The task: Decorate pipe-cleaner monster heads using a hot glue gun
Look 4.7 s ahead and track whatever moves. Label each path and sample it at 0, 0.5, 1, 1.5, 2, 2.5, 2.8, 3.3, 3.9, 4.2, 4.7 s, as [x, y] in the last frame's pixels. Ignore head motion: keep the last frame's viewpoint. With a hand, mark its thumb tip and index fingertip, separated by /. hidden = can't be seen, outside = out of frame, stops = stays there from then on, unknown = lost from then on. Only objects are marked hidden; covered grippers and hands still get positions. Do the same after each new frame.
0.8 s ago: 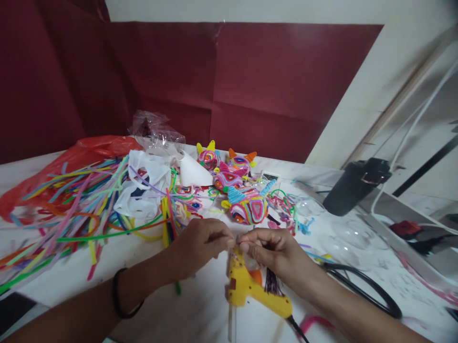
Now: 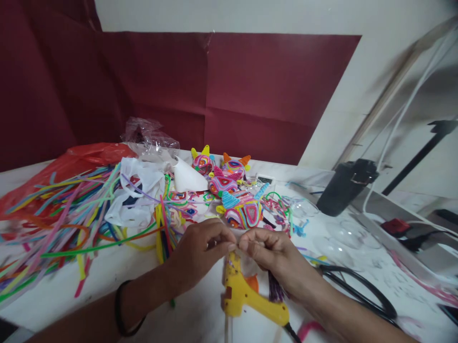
dark purple thread tassel: [275, 286] [291, 264] [284, 260] [283, 261] [285, 258] [281, 250] [276, 251] [272, 252] [284, 239] [278, 242] [276, 243]
pipe-cleaner monster head with blue horns: [243, 212] [243, 212] [243, 212] [243, 213] [244, 211] [242, 211] [244, 210] [246, 208] [251, 206] stops
left hand: [234, 245]/[233, 250] [222, 226]/[216, 208] [219, 215]/[217, 201] [214, 212]/[217, 210] [220, 212]/[219, 208] [223, 223]/[217, 204] [232, 222]/[225, 206] [236, 226]/[235, 212] [237, 223]/[234, 204] [239, 225]/[233, 208] [242, 225]/[235, 206]
right hand: [239, 241]/[242, 254] [266, 220]/[269, 232] [269, 220]/[271, 232] [268, 224]/[272, 236] [269, 222]/[272, 234] [273, 216]/[276, 221] [268, 215]/[272, 216] [268, 216]/[270, 215] [282, 207]/[281, 212] [274, 209]/[271, 215] [273, 210]/[271, 217]

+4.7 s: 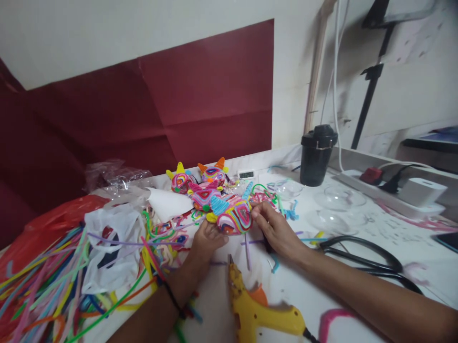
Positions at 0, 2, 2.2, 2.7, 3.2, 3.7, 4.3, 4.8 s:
dark purple thread tassel: [268, 246] [260, 239] [258, 242] [258, 244] [257, 247] [257, 248] [268, 268] [281, 291]
pipe-cleaner monster head with blue horns: [235, 215] [236, 224] stops
right hand: [254, 212]/[256, 219] [251, 217]/[255, 224] [249, 219]/[253, 226] [248, 221]/[252, 227] [248, 221]/[253, 228] [248, 222]/[253, 228] [251, 234]/[247, 238] [304, 277]/[298, 283]

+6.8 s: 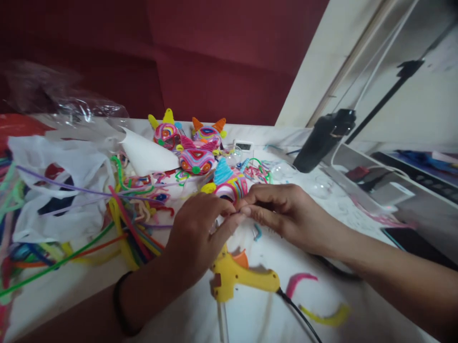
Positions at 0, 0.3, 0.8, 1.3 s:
yellow hot glue gun: [236, 273] [236, 273] [236, 273] [226, 269]
dark purple thread tassel: hidden hidden [276, 244] [214, 241]
left hand: [239, 213]/[233, 219] [244, 215]/[243, 223] [257, 214]/[251, 221] [215, 218]/[206, 227]
right hand: [242, 210]/[242, 219] [255, 218]/[254, 226] [262, 233]/[263, 239] [245, 291]/[239, 266]

